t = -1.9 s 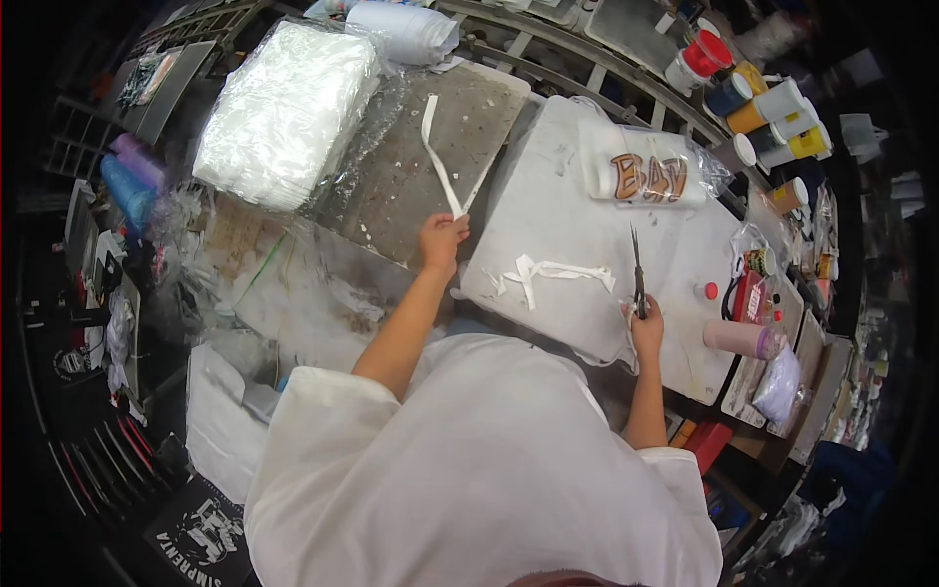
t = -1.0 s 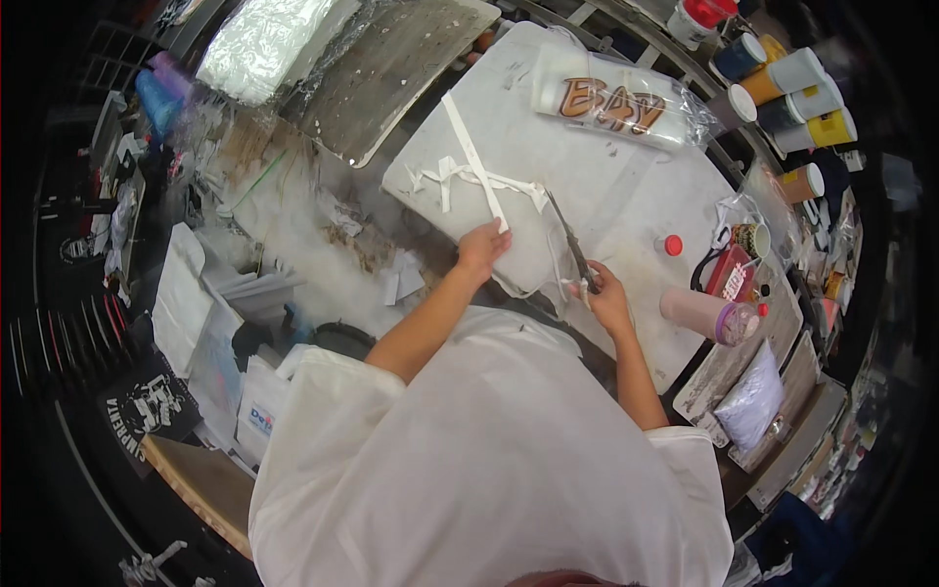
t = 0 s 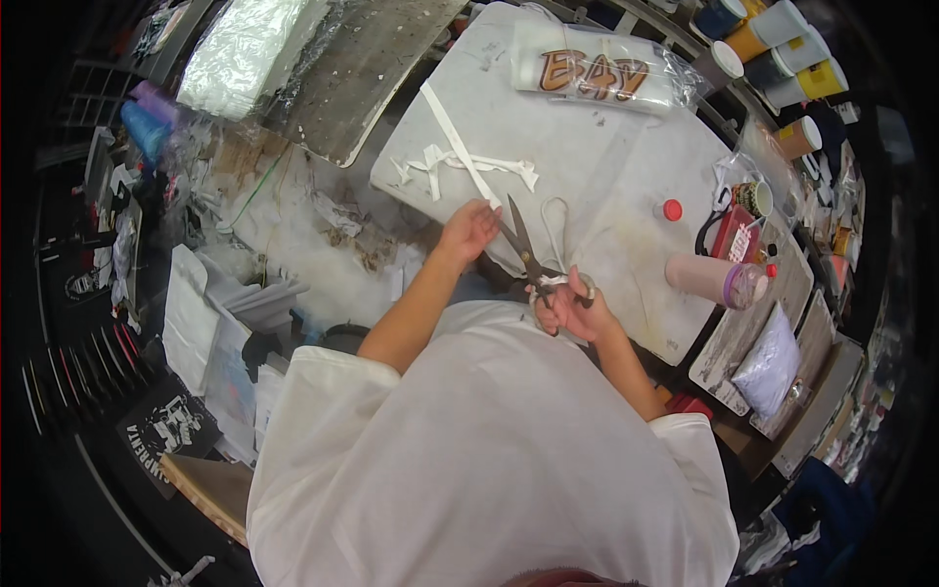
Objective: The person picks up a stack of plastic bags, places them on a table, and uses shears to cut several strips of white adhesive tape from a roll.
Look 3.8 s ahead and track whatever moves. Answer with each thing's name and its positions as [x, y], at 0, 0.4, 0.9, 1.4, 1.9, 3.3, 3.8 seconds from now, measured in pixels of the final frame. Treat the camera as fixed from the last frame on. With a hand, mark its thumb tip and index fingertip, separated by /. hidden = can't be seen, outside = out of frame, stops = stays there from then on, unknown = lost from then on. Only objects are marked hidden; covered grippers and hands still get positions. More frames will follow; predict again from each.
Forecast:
large metal shears: [528, 257] [563, 231] [569, 235] [566, 250] [584, 247] [527, 248] [530, 249]
right hand: [580, 263]/[530, 291] [570, 278]/[582, 246] [576, 281]/[591, 272] [582, 281]/[579, 259] [616, 282]/[579, 281] [564, 274]/[524, 281] [565, 273]/[526, 281]

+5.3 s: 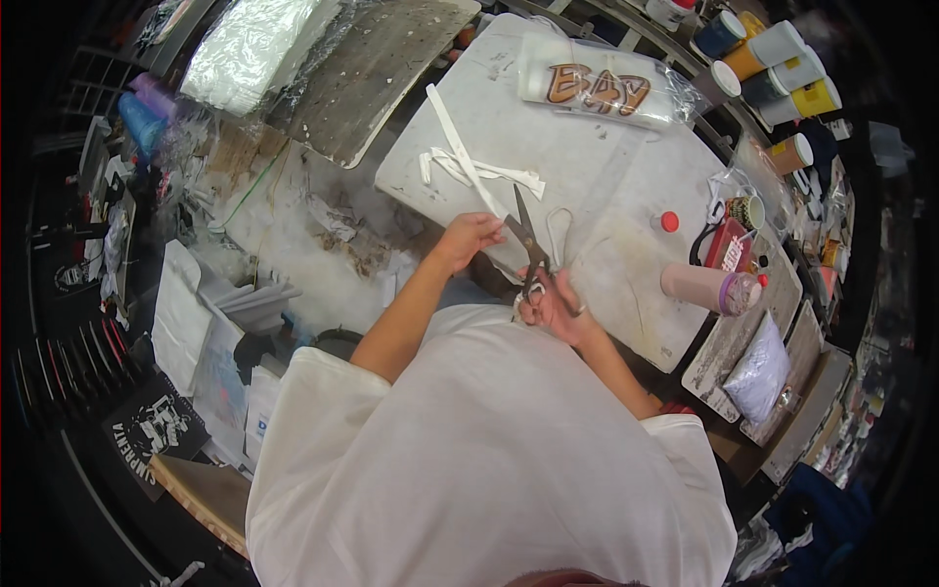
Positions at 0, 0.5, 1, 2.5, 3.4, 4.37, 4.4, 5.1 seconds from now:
large metal shears: [533, 247] [521, 250] [523, 249] [519, 235] stops
long white strip: [461, 153] [463, 150] [463, 154] [478, 164] [475, 159] [481, 168] stops
left hand: [498, 222]/[500, 228] [487, 206]/[496, 214] [496, 222]/[500, 226] [513, 250]/[517, 253] [489, 192]/[497, 204] [500, 214]/[512, 219] [500, 215]/[512, 220] [501, 226]/[508, 236]
right hand: [567, 266]/[521, 273] [547, 272]/[514, 277] [543, 271]/[514, 274] [530, 254]/[514, 264] [524, 254]/[511, 254] stops

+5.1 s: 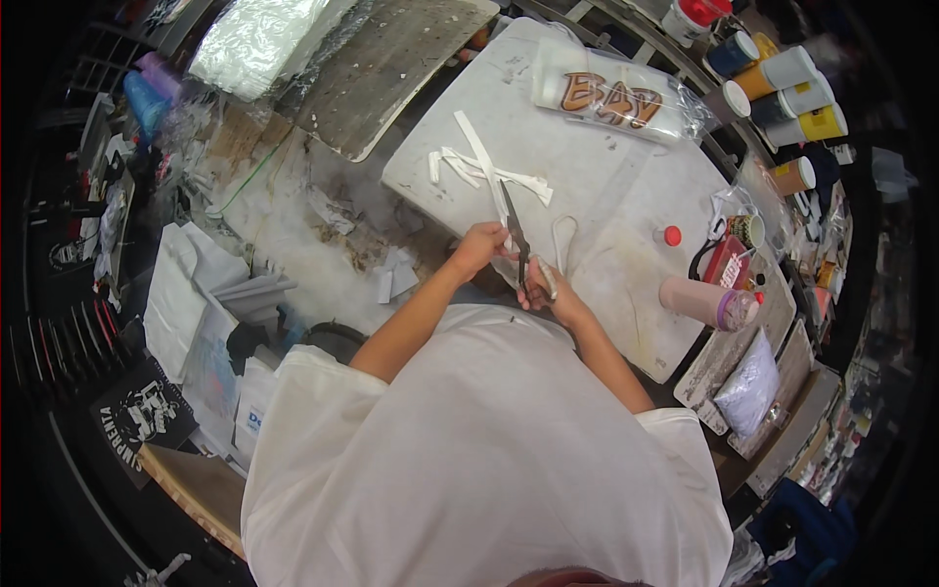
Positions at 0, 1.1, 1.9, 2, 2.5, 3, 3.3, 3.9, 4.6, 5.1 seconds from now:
large metal shears: [521, 242] [520, 244] [522, 244] [522, 243] [525, 236] [526, 230] [528, 223] [527, 213] [526, 193] [527, 182]
long white strip: [489, 172] [491, 175] [493, 177] [494, 178] [500, 185] [507, 194] [510, 197] [513, 206] stops
left hand: [507, 230]/[514, 240] [507, 234]/[513, 245] [512, 239]/[518, 251] [512, 240]/[518, 252] [514, 245]/[523, 252] [517, 253]/[522, 262] [516, 255]/[521, 266] [516, 265]/[521, 276] [511, 274]/[509, 286] [507, 283]/[503, 289]
right hand: [534, 256]/[514, 261] [529, 265]/[513, 260] [529, 265]/[514, 260] [530, 263]/[515, 260] [529, 255]/[516, 254] [531, 248]/[520, 246] [536, 241]/[522, 240] [532, 229]/[523, 231] [534, 204]/[524, 212] [532, 191]/[531, 212]

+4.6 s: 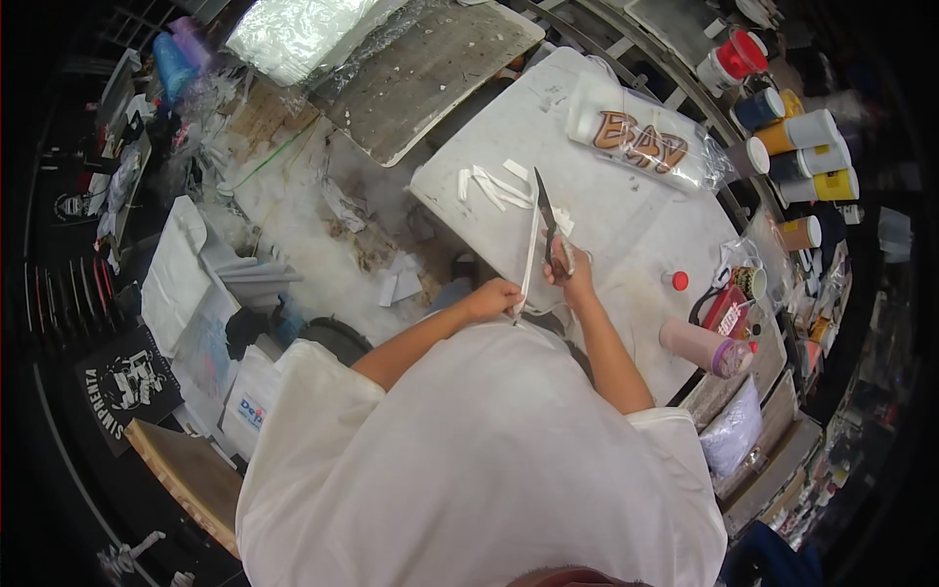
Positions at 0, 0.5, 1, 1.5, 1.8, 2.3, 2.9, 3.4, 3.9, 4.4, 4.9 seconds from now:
large metal shears: [550, 223] [553, 213] [566, 213] [623, 276] stops
long white strip: [533, 235] [532, 232] [532, 241] [443, 200] [350, 255] [311, 99] [549, 162] [464, 123] [490, 116] [562, 122] [519, 170]
thin white strip: [516, 198] [516, 198] [516, 198] [516, 198] [516, 198] [552, 180] [603, 162] [595, 171] [607, 191] [609, 157] [572, 178]
left hand: [522, 298]/[519, 309] [517, 307]/[512, 311] [518, 285]/[518, 286] [322, 200]/[326, 200] [248, 170]/[255, 167] [292, 59]/[308, 50] [557, 176]/[565, 170] [481, 92]/[482, 103] [514, 101]/[522, 100] [580, 128]/[584, 118] [576, 161]/[578, 153]
right hand: [557, 235]/[544, 241] [557, 223]/[551, 242] [577, 228]/[558, 238] [623, 314]/[640, 293] [589, 262]/[594, 248] [586, 171]/[591, 172] [587, 158]/[589, 137] [685, 242]/[682, 235] [695, 218]/[681, 198] [611, 148]/[606, 119] [589, 165]/[575, 140]

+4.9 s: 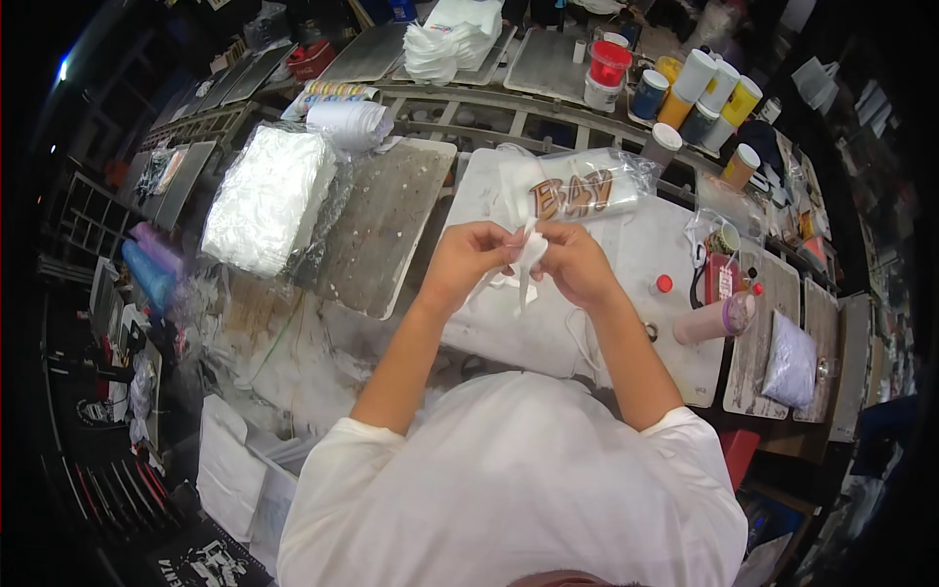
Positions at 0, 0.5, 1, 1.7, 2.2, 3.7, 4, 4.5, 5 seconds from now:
long white strip: [483, 280] [511, 270] [510, 240] [493, 237] [488, 236] [450, 308] [457, 299] [474, 294] [483, 280]
thin white strip: [530, 260] [541, 215] [550, 215] [532, 229] [526, 240] [507, 275] [502, 271] [491, 269] [490, 271]
left hand: [519, 251]/[518, 244] [529, 234]/[536, 240] [516, 224]/[518, 223] [507, 243]/[504, 245] [498, 243]/[499, 247] [483, 274]/[503, 273] [487, 274]/[488, 272] [465, 261]/[477, 265] [473, 275]/[488, 268]
right hand: [528, 249]/[510, 236] [542, 209]/[530, 213] [536, 218]/[534, 211] [540, 221]/[539, 219] [538, 226]/[540, 220] [489, 258]/[471, 260] [492, 264]/[486, 266] [503, 263]/[500, 258] [507, 270]/[495, 266]

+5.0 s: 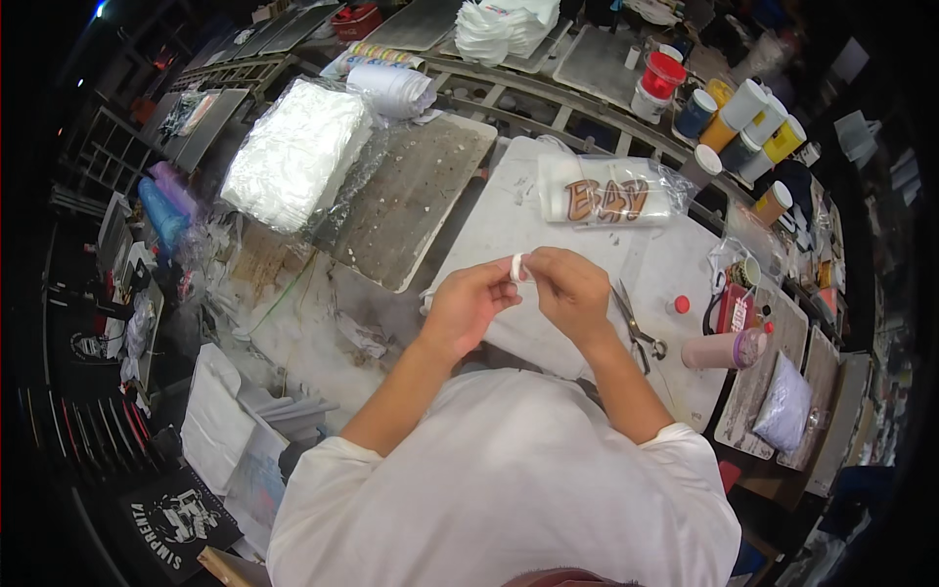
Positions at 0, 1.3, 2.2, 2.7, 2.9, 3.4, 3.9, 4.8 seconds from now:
long white strip: [515, 273] [516, 277] [529, 270] [504, 276] [520, 298] [511, 311] [515, 260] [512, 285]
thin white strip: [518, 263] [526, 274] [544, 275] [526, 245] [543, 245] [535, 283] [576, 235] [624, 244]
left hand: [506, 266]/[521, 261] [519, 289]/[527, 276] [518, 257]/[529, 249] [516, 205]/[517, 214] [539, 263]/[543, 264] [528, 269]/[530, 268] [507, 231]/[511, 235] [511, 272]/[513, 278]
right hand: [541, 267]/[531, 261] [534, 286]/[532, 274] [552, 273]/[547, 269] [536, 276]/[530, 285] [546, 266]/[545, 268] [545, 278]/[546, 273] [599, 234]/[594, 233] [627, 253]/[629, 237]

